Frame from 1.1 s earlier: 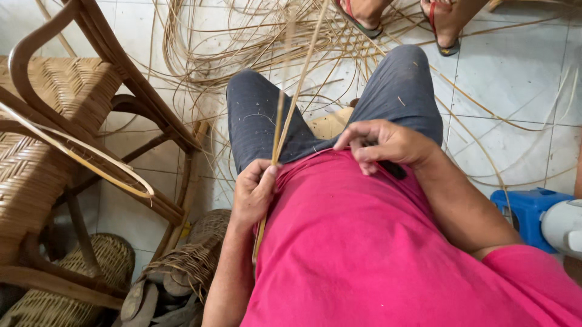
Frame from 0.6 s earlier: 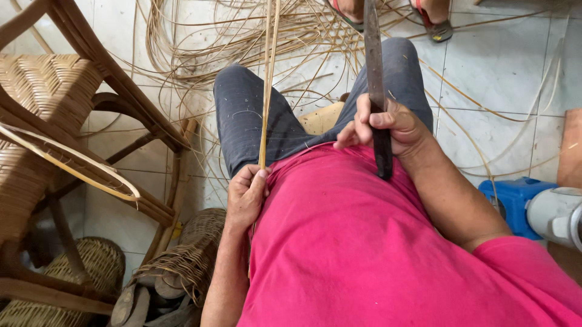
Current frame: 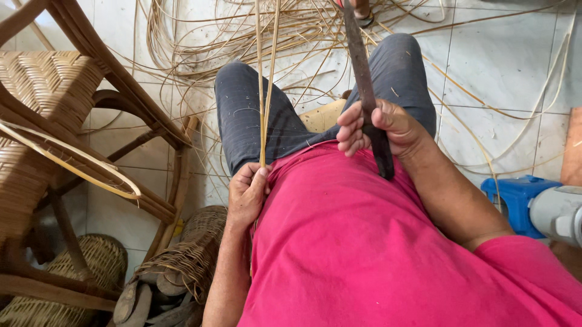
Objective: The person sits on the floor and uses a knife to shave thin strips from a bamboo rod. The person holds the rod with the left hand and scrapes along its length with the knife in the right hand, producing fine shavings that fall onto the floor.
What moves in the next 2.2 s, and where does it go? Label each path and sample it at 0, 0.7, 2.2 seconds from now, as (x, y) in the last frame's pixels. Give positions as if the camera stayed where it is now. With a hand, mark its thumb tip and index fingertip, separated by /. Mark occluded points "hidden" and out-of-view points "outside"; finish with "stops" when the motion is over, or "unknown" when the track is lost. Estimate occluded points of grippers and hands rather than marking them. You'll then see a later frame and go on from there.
long dark knife: (366, 91) (362, 97) (363, 125)
long bent bamboo strip: (263, 150) (264, 153) (329, 144)
left hand: (264, 168)/(270, 168) (264, 167)/(270, 166) (329, 156)/(335, 153)
right hand: (374, 116)/(342, 119) (371, 118)/(338, 125) (376, 137)/(340, 104)

